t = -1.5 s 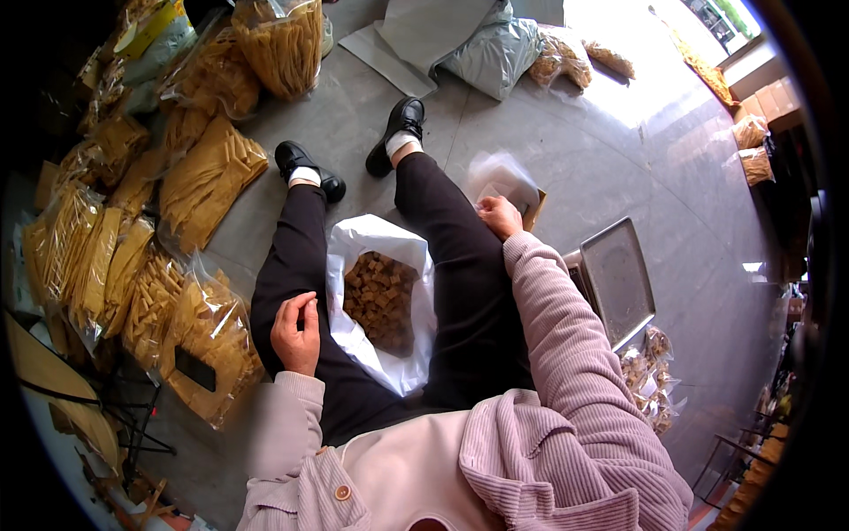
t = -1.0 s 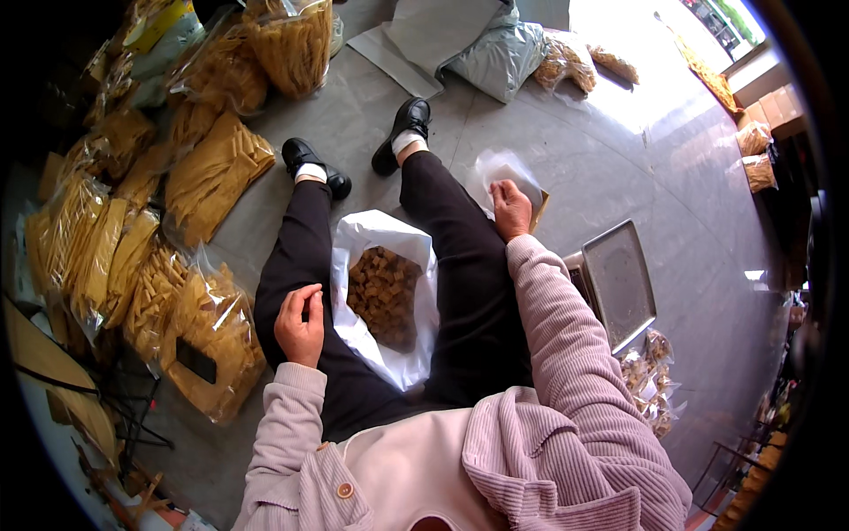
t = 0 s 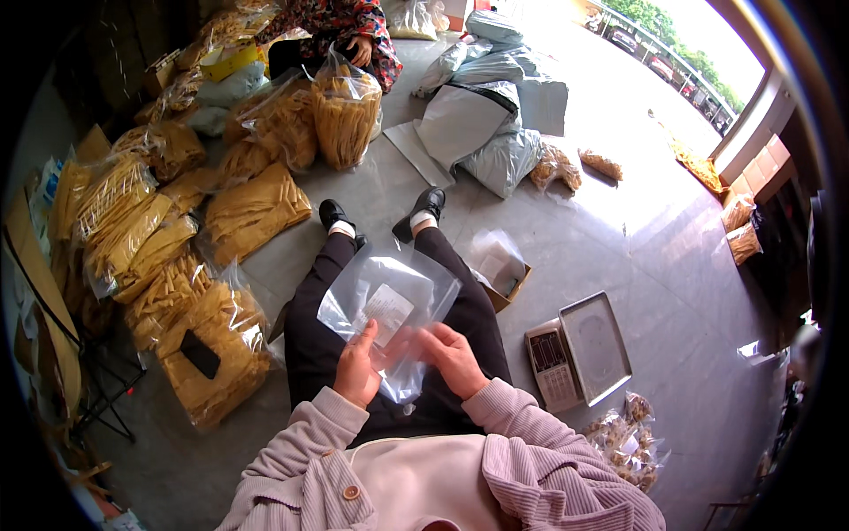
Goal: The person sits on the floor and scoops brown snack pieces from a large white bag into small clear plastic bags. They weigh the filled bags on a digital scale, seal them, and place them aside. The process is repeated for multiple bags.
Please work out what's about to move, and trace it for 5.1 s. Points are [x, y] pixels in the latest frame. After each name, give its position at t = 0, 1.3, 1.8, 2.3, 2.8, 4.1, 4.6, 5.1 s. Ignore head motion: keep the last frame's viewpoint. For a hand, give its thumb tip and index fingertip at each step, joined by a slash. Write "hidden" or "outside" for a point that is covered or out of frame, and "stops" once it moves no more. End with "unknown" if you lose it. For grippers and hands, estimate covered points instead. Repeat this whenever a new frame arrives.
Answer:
small clear plastic bag with white label: [389, 305] [398, 335] [401, 331] [402, 335] [401, 339] [390, 351] [402, 348] [418, 348]
left hand: [370, 322]/[385, 317] [399, 355]/[398, 343] [392, 355]/[399, 355] [402, 361]/[401, 359] [399, 362]/[392, 360] [365, 343]/[365, 331] [378, 354]/[385, 347] [409, 377]/[410, 361]
right hand: [423, 331]/[414, 338] [403, 364]/[413, 364] [396, 372]/[410, 370] [410, 365]/[417, 363] [408, 365]/[418, 365] [416, 362]/[422, 365] [418, 359]/[422, 362] [404, 381]/[402, 366]

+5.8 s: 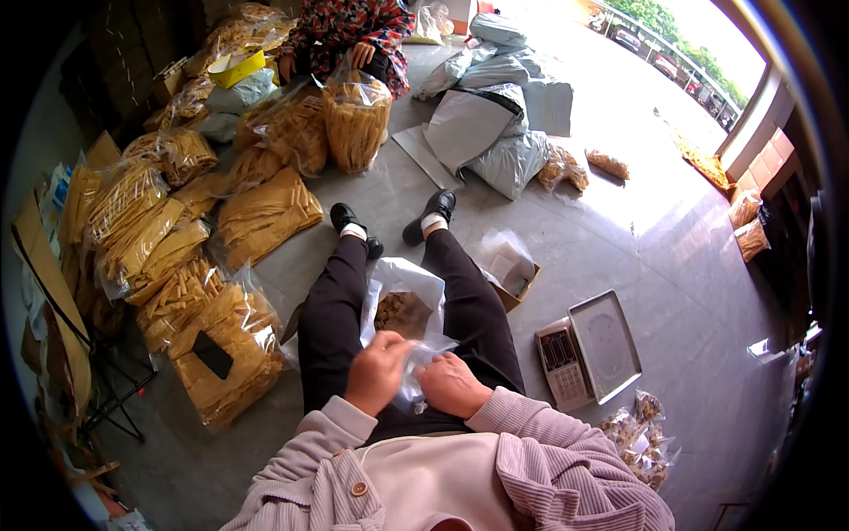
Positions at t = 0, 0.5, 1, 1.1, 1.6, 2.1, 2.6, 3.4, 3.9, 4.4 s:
small clear plastic bag with white label: [424, 356] [439, 365] [445, 358] [446, 358] [449, 357] [445, 365] [447, 367] [432, 361] [423, 337] [426, 343]
left hand: [398, 359]/[411, 341] [434, 381]/[452, 369] [428, 383]/[446, 366] [430, 385]/[449, 368] [416, 378]/[432, 361] [417, 373]/[428, 360] [416, 379]/[436, 371] [388, 364]/[406, 356] [390, 368]/[405, 362] [395, 351]/[407, 331]
right hand: [426, 385]/[423, 379] [411, 383]/[402, 374] [414, 390]/[407, 369] [417, 394]/[410, 374] [417, 385]/[422, 360] [412, 404]/[410, 375] [414, 398]/[403, 390] [412, 382]/[414, 367] [413, 351]/[411, 339] [419, 367]/[420, 361]

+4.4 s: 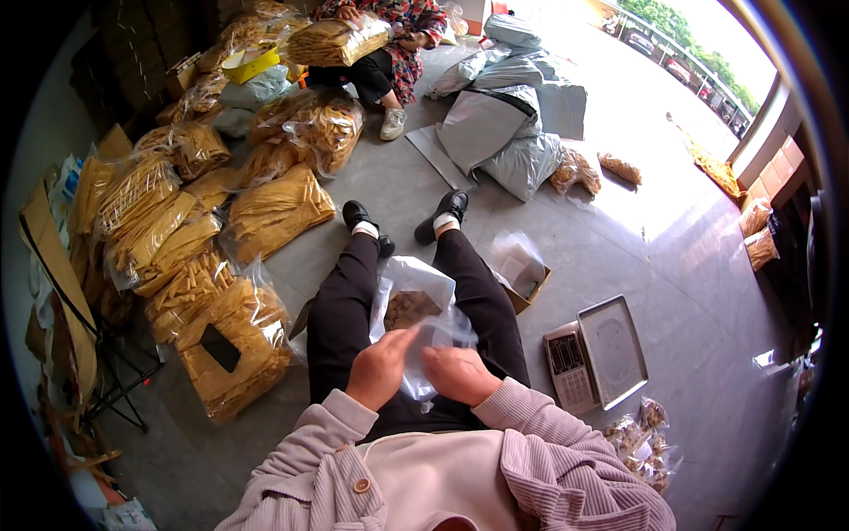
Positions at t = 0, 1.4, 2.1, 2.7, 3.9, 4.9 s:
small clear plastic bag with white label: [435, 342] [451, 363] [420, 337] [416, 344] [422, 338] [433, 363]
left hand: [404, 350]/[417, 330] [426, 378]/[444, 355] [399, 362]/[416, 345] [387, 355]/[405, 344] [385, 349]/[405, 330] [403, 367]/[418, 348]
right hand: [427, 366]/[428, 361] [425, 395]/[423, 368] [410, 368]/[413, 357] [419, 346]/[413, 329] [464, 311]/[452, 300] [427, 389]/[422, 375]

